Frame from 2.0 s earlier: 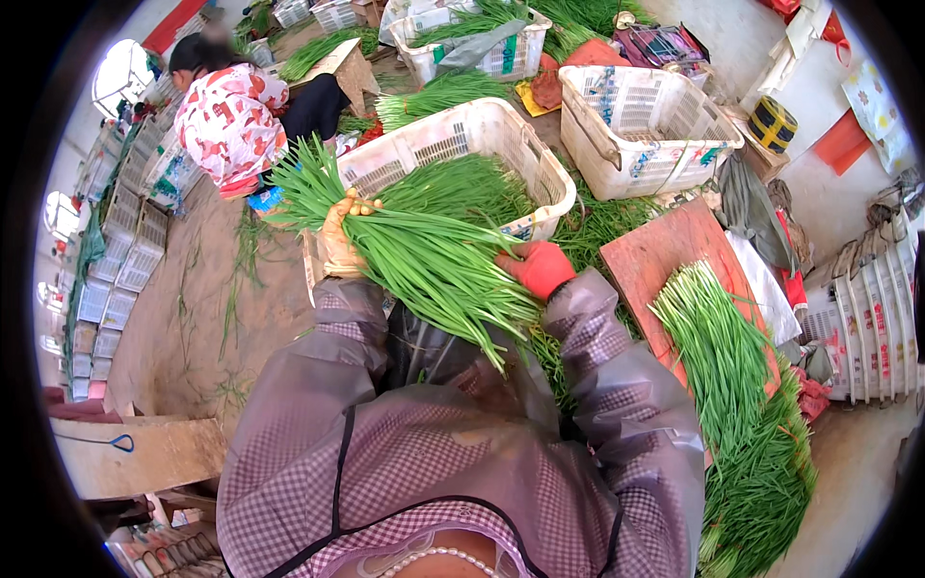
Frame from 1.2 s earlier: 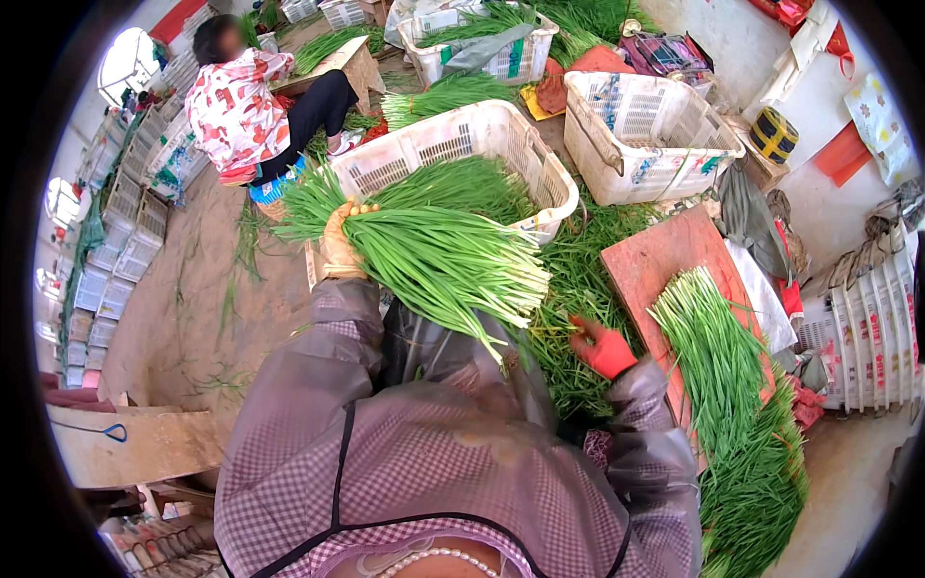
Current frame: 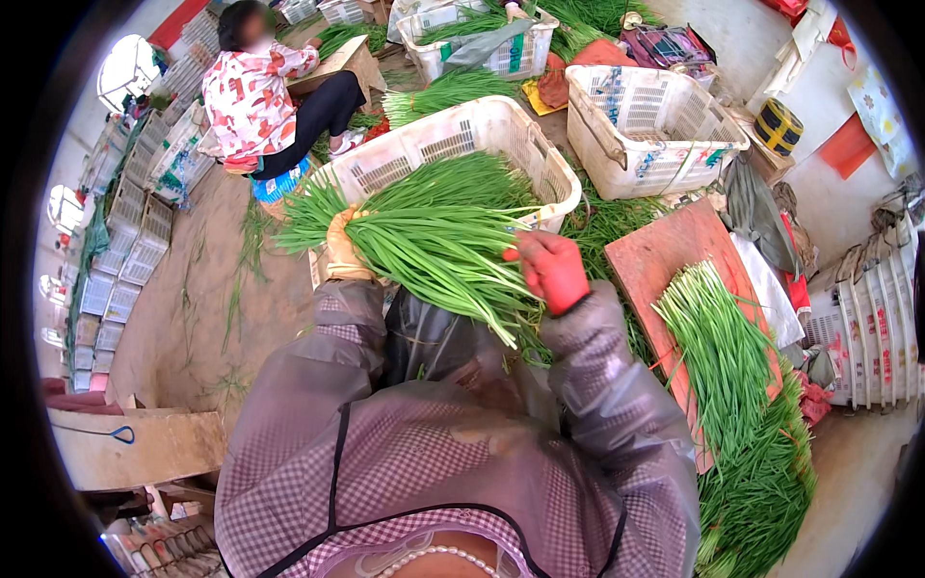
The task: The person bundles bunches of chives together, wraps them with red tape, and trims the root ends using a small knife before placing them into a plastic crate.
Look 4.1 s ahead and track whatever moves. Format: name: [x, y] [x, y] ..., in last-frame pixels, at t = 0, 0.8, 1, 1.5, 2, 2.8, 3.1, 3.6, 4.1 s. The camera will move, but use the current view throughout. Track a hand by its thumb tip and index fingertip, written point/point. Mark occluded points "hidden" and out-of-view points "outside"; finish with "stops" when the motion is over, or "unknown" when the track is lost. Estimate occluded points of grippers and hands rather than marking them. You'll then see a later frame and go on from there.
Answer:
bunch of green chives: [412, 249] [420, 247] [424, 245] [426, 245] [414, 265] [403, 266] [402, 270] [406, 267] [410, 267]
left hand: [350, 210]/[355, 208] [349, 226]/[353, 223] [352, 229]/[356, 226] [353, 230]/[357, 227] [334, 220]/[335, 227] [317, 221]/[322, 217] [317, 224]/[320, 218] [324, 217]/[326, 207] [336, 212]/[338, 205]
right hand: [524, 242]/[513, 255] [569, 313]/[563, 310] [568, 346]/[579, 316] [564, 338]/[566, 325] [559, 329]/[557, 324] [534, 278]/[520, 287] [522, 306]/[514, 320] [490, 355]/[485, 362] [500, 317]/[484, 300]

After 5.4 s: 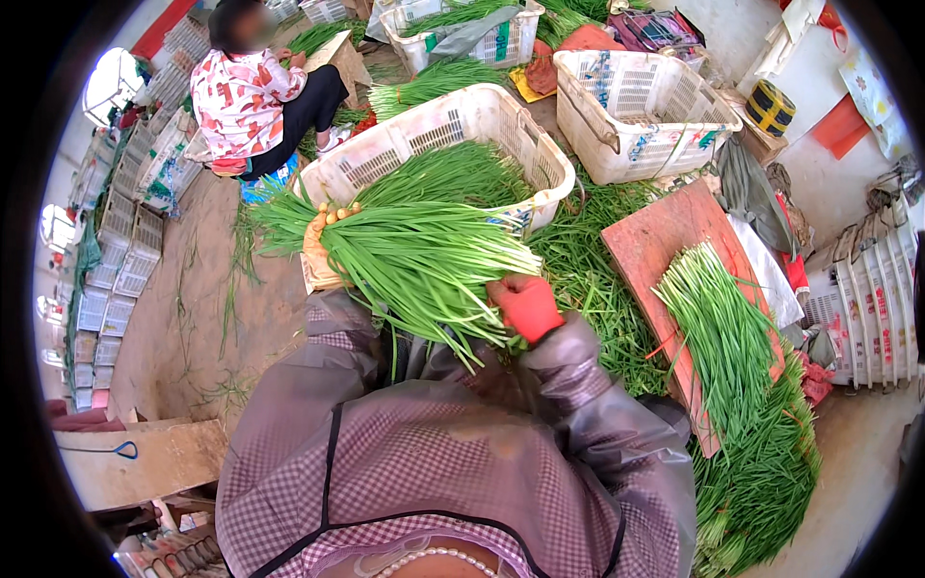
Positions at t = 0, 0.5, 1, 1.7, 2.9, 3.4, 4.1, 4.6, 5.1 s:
bunch of green chives: [408, 263] [412, 265] [393, 275] [386, 283] [388, 282] [397, 271] [399, 264] [403, 250] [402, 252]
left hand: [323, 217]/[326, 210] [325, 218]/[329, 209] [292, 225]/[293, 218] [293, 226]/[295, 220] [293, 226]/[295, 221] [305, 217]/[307, 208] [316, 202]/[321, 209] [327, 197]/[328, 209] [326, 211]/[326, 219]
right hand: [492, 288]/[497, 304] [489, 329]/[486, 331] [508, 355]/[508, 368] [502, 330]/[497, 328] [505, 295]/[495, 288] [544, 286]/[532, 286] [517, 306]/[512, 318] [520, 272]/[516, 261] [578, 275]/[571, 282]

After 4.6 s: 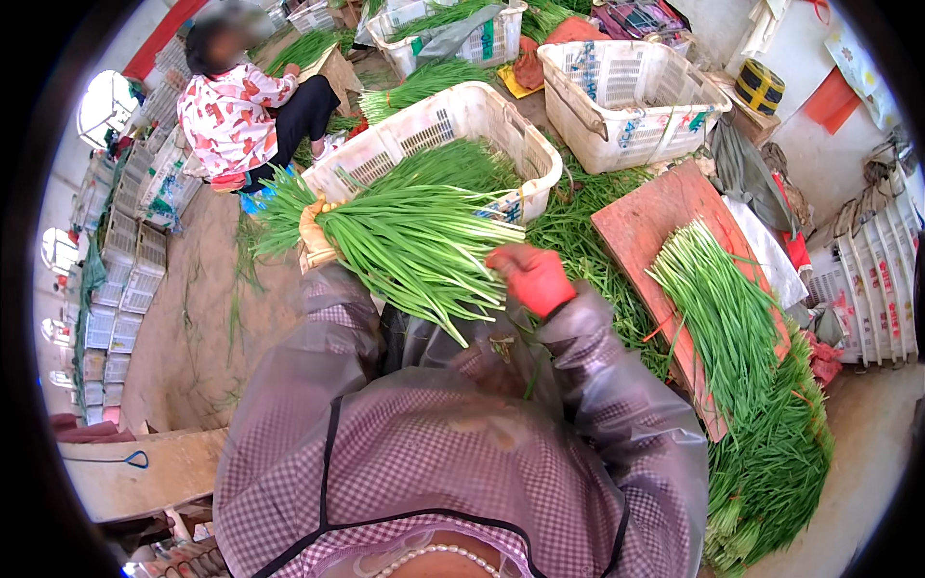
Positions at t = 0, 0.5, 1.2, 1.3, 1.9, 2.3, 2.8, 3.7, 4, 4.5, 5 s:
bunch of green chives: [397, 246] [398, 248] [402, 244] [400, 246] [409, 234] [411, 235] [425, 234] [418, 239] [416, 238] [417, 238] [420, 222]
left hand: [321, 197]/[322, 209] [322, 211]/[322, 220] [319, 208]/[324, 213] [319, 210]/[323, 214] [327, 223]/[339, 218] [334, 224]/[342, 220] [347, 216]/[356, 215] [340, 219]/[347, 216] [341, 218]/[347, 216] [343, 220]/[350, 218] [352, 190]/[359, 182]
right hand: [509, 257]/[504, 247] [570, 259]/[564, 268] [569, 234]/[559, 242] [571, 238]/[562, 248] [562, 275]/[561, 279] [519, 249]/[510, 249] [582, 278]/[571, 287] [505, 321]/[507, 295] [507, 296]/[501, 299] [520, 351]/[530, 312] [537, 274]/[512, 268]

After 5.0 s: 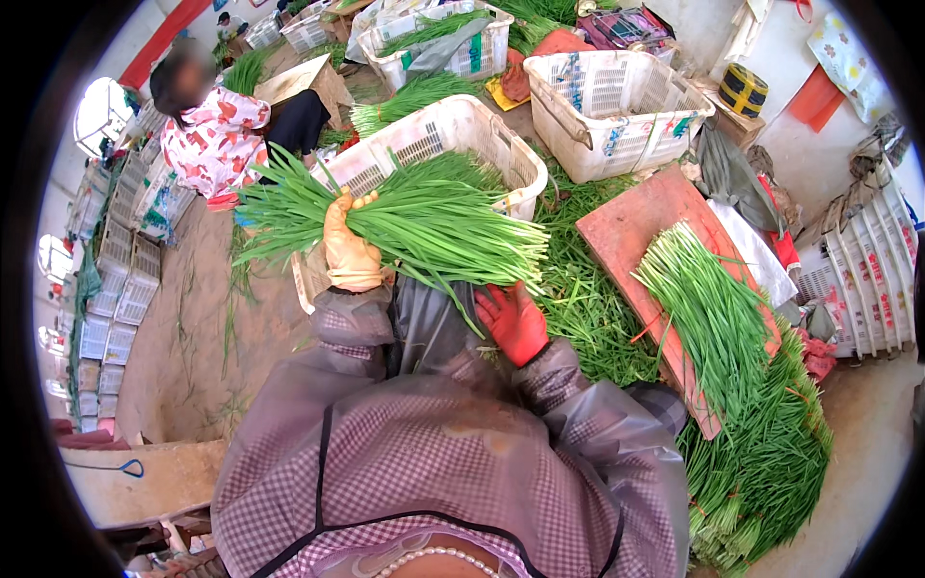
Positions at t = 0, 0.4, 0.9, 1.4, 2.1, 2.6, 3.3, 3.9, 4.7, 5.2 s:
bunch of green chives: [408, 231] [412, 254] [425, 358] [433, 339] [431, 343] [442, 353] [432, 353] [446, 348] [453, 345] [454, 345]
left hand: [342, 201]/[348, 193] [344, 260]/[348, 247] [317, 417]/[368, 422] [431, 258]/[428, 233] [472, 338]/[467, 259] [487, 358]/[458, 269] [494, 282]/[509, 240] [475, 261]/[481, 250] [467, 265]/[484, 264] [476, 274]/[476, 260]
right hand: [522, 280]/[498, 275] [577, 289]/[520, 267] [548, 283]/[508, 271] [542, 257]/[503, 251] [537, 229]/[482, 220] [468, 275]/[496, 223] [499, 286]/[505, 233] [504, 290]/[510, 236] [505, 289]/[514, 241] [505, 288]/[523, 235]

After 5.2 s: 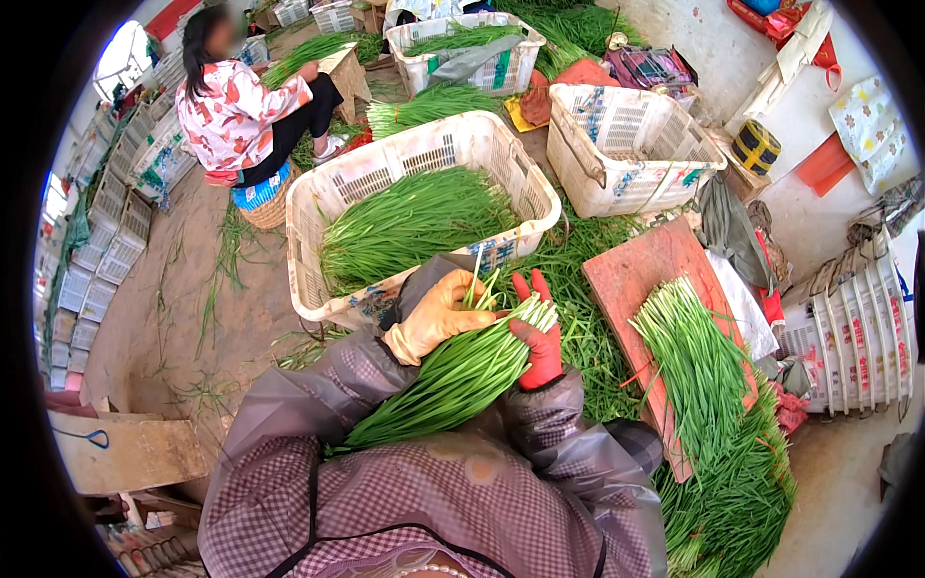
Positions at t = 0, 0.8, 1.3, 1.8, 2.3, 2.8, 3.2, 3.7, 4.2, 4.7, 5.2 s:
bunch of green chives: [455, 376] [460, 378] [459, 381] [461, 385] [461, 388] [463, 384] [463, 386] [467, 383] [474, 382] [477, 370] [481, 372]
left hand: [488, 310]/[488, 294] [485, 312]/[486, 315] [498, 313]/[499, 316] [504, 323]/[504, 326] [497, 315]/[495, 328] [486, 300]/[486, 308] [482, 297]/[485, 307] [540, 364]/[540, 328] [540, 358]/[544, 342] [558, 310]/[560, 299] [549, 284]/[555, 294]
right hand: [514, 328]/[537, 275] [515, 330]/[531, 280] [521, 331]/[529, 286] [523, 335]/[533, 290] [520, 331]/[530, 292] [519, 330]/[529, 286] [523, 327]/[532, 290] [545, 297]/[554, 278] [535, 295]/[549, 274] [551, 312]/[553, 277] [556, 323]/[570, 274]

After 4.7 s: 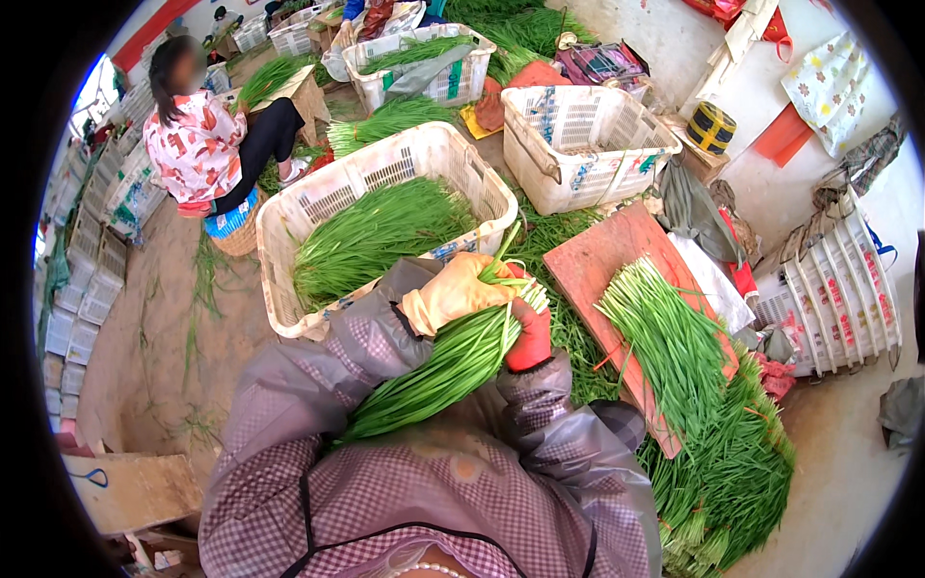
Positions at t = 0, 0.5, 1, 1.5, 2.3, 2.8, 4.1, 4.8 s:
bunch of green chives: [448, 364] [452, 365] [675, 162] [591, 158] [496, 241] [446, 224] [500, 224] [486, 223]
left hand: [518, 298]/[519, 289] [506, 274]/[514, 284] [514, 275]/[511, 280] [505, 406]/[532, 382] [461, 305]/[495, 317] [439, 255]/[472, 250] [498, 324]/[503, 305] [480, 318]/[498, 291]
right hand: [511, 301]/[511, 269] [517, 310]/[526, 264] [817, 155]/[824, 145] [650, 82]/[673, 65] [433, 396]/[420, 382] [455, 376]/[438, 375] [507, 215]/[512, 200] [631, 293]/[620, 295]

